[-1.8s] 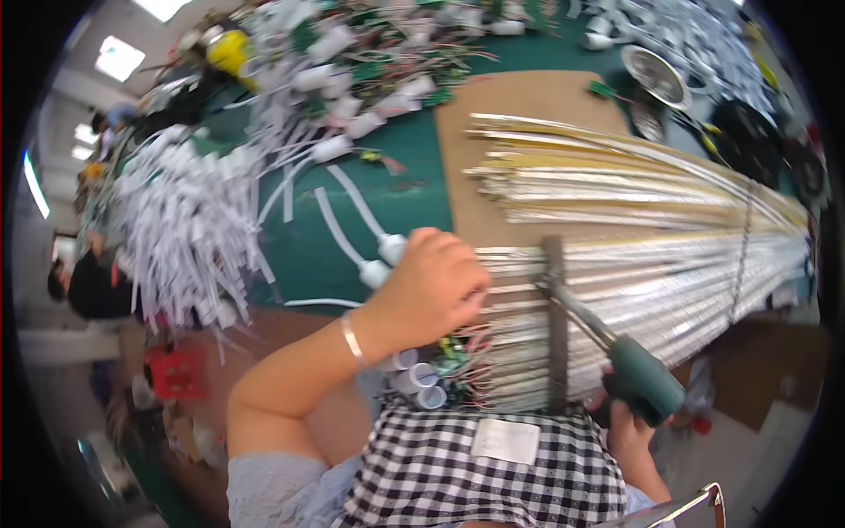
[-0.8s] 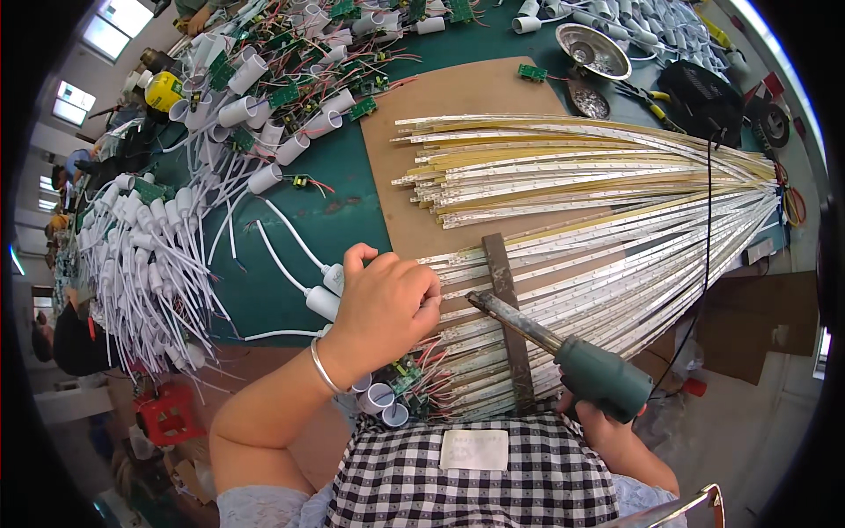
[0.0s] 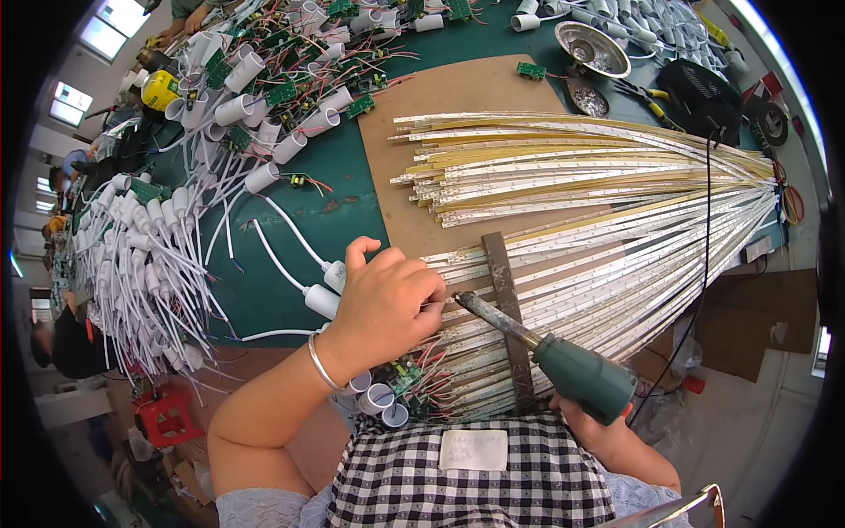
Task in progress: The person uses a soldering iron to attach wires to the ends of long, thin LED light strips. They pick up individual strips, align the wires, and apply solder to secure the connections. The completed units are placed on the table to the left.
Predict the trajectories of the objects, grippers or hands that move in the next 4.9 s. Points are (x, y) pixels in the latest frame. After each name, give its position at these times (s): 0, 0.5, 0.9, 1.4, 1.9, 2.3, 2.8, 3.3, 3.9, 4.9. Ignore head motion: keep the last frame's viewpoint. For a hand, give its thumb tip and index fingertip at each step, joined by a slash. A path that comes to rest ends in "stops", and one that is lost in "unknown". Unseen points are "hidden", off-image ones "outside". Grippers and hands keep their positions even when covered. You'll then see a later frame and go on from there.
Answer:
green soldering gun: (565, 366) (563, 364) (583, 363) (578, 364) (565, 367) (568, 364) (561, 363) (581, 360) (570, 365) (564, 367)
left hand: (431, 301)/(429, 305) (430, 301)/(427, 304) (430, 301)/(427, 305) (430, 300)/(426, 305) (432, 302)/(428, 300) (431, 302)/(428, 302) (430, 303)/(428, 303) (431, 304)/(427, 302) (431, 303)/(427, 301) (419, 319)/(432, 313)
right hand: (551, 406)/(552, 381) (549, 408)/(552, 379) (557, 402)/(556, 379) (560, 400)/(557, 378) (551, 408)/(550, 384) (552, 405)/(551, 383) (551, 406)/(549, 381) (567, 401)/(566, 360) (553, 409)/(555, 382) (550, 408)/(548, 384)

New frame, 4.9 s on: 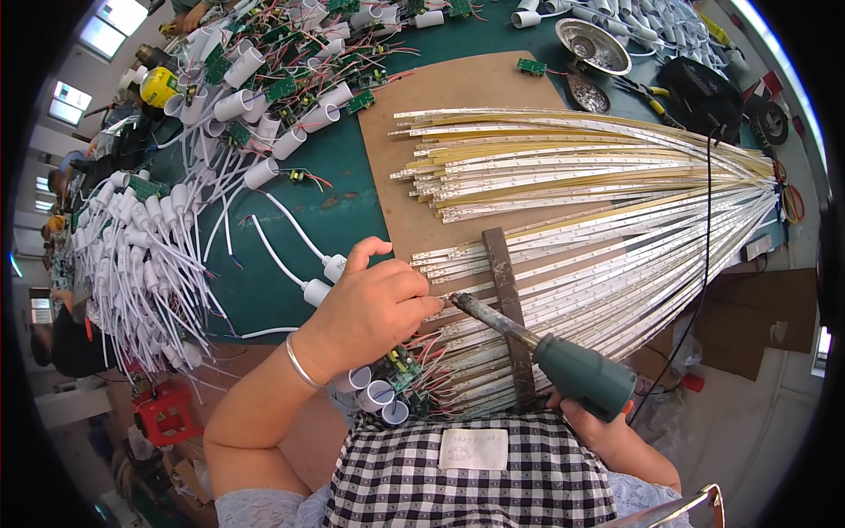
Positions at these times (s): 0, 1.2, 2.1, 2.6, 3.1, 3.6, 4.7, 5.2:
green soldering gun: (565, 364) (754, 175) (755, 241) (707, 296) (672, 327) (631, 352) (570, 379) (565, 376)
white cap with cable and circuit board: (261, 172) (261, 172) (261, 172) (259, 176) (282, 193) (345, 245) (364, 257) (364, 257)
left hand: (419, 315)/(432, 310) (412, 307)/(434, 305) (340, 212)/(347, 199) (320, 178)/(320, 171) (349, 182)/(347, 169) (409, 299)/(406, 294) (423, 329)/(433, 320) (423, 328)/(431, 320)
right hand: (550, 406)/(549, 381) (744, 202)/(728, 176) (741, 272)/(733, 238) (689, 344)/(690, 293) (659, 378)/(654, 319) (627, 396)/(611, 348) (556, 418)/(553, 394) (553, 417)/(551, 390)

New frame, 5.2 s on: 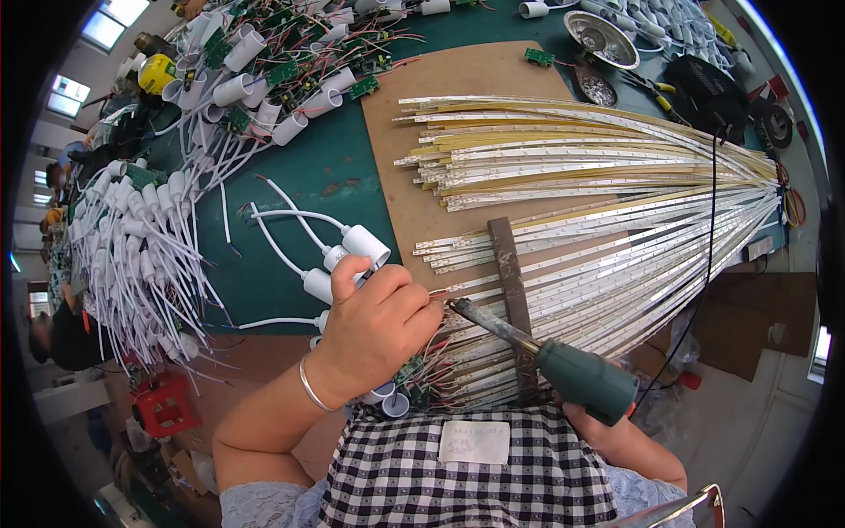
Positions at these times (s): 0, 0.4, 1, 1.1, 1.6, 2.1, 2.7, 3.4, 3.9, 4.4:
green soldering gun: (566, 370) (565, 369) (593, 357) (593, 358) (592, 358) (573, 369) (564, 366) (578, 366) (573, 368) (564, 367)
right hand: (554, 411)/(553, 384) (554, 410)/(552, 383) (583, 405)/(567, 357) (584, 405)/(568, 357) (582, 401)/(567, 356) (558, 408)/(557, 382) (552, 407)/(551, 383) (562, 404)/(557, 383) (560, 406)/(555, 383) (553, 408)/(551, 383)

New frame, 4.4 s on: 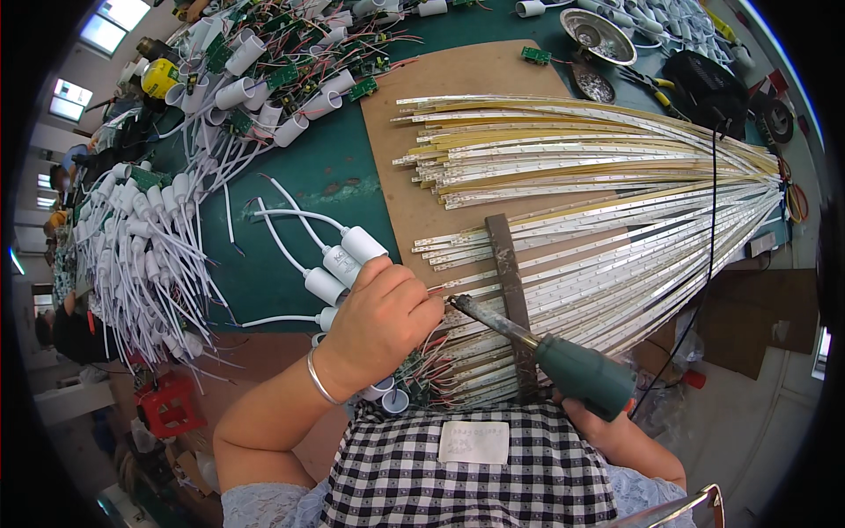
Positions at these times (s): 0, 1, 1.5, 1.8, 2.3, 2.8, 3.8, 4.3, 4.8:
green soldering gun: (565, 364) (572, 363) (574, 363) (604, 345) (539, 250) (538, 249) (597, 354) (572, 364) (600, 364)
right hand: (554, 405)/(552, 380) (570, 397)/(565, 360) (561, 401)/(557, 374) (584, 388)/(575, 347) (513, 324)/(516, 253) (510, 319)/(518, 249) (573, 399)/(566, 358) (556, 412)/(554, 382) (569, 407)/(566, 358)

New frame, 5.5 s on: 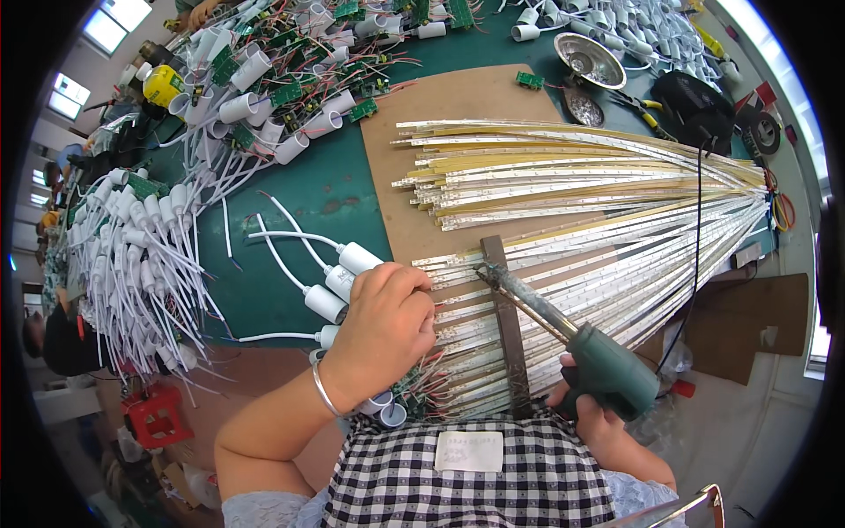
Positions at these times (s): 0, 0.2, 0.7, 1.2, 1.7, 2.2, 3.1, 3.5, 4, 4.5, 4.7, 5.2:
green soldering gun: (597, 358) (599, 356) (611, 351) (620, 346) (623, 338) (625, 337) (579, 366) (571, 367) (564, 364) (559, 362) (564, 358) (596, 337)
white cap with cable and circuit board: (360, 260) (360, 261) (341, 272) stops
white cap with cable and circuit board: (323, 124) (323, 124) (323, 124) (323, 124) (329, 118) (329, 120) (350, 243) (354, 242) stops
white cap with cable and circuit board: (292, 148) (292, 148) (292, 148) (292, 148) (292, 148) (292, 148) (286, 174) stops
left hand: (421, 322)/(424, 319) (422, 321)/(424, 318) (404, 309)/(408, 298) (353, 274)/(344, 268) (372, 114)/(368, 103) (392, 107)/(388, 106) (407, 307)/(418, 296) (416, 308)/(421, 300) (414, 301)/(423, 293) (411, 303)/(421, 292) (413, 302)/(423, 291) (423, 301)/(434, 290)
right hand: (572, 403)/(571, 355) (574, 400)/(573, 353) (585, 394)/(586, 349) (601, 384)/(596, 343) (602, 380)/(593, 340) (605, 377)/(599, 336) (562, 402)/(554, 370) (550, 408)/(544, 385) (546, 405)/(541, 381) (544, 404)/(540, 378) (548, 401)/(544, 375) (580, 380)/(573, 343)

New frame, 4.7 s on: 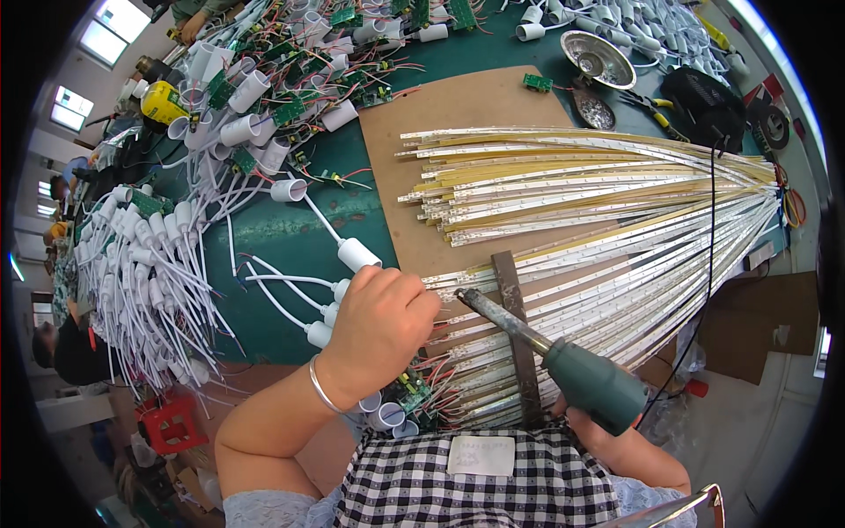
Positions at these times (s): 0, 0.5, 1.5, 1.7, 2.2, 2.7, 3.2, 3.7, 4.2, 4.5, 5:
green soldering gun: (576, 371) (608, 351) (579, 369) (570, 371) (557, 370) (554, 371) (559, 371) (557, 372) (566, 370) (580, 366) (585, 362)
right hand: (559, 414)/(555, 388) (591, 395)/(585, 356) (568, 414)/(560, 377) (555, 419)/(555, 385) (547, 416)/(547, 382) (546, 415)/(547, 383) (547, 419)/(545, 387) (546, 419)/(546, 385) (551, 420)/(550, 393) (562, 410)/(559, 388) (576, 411)/(568, 365)

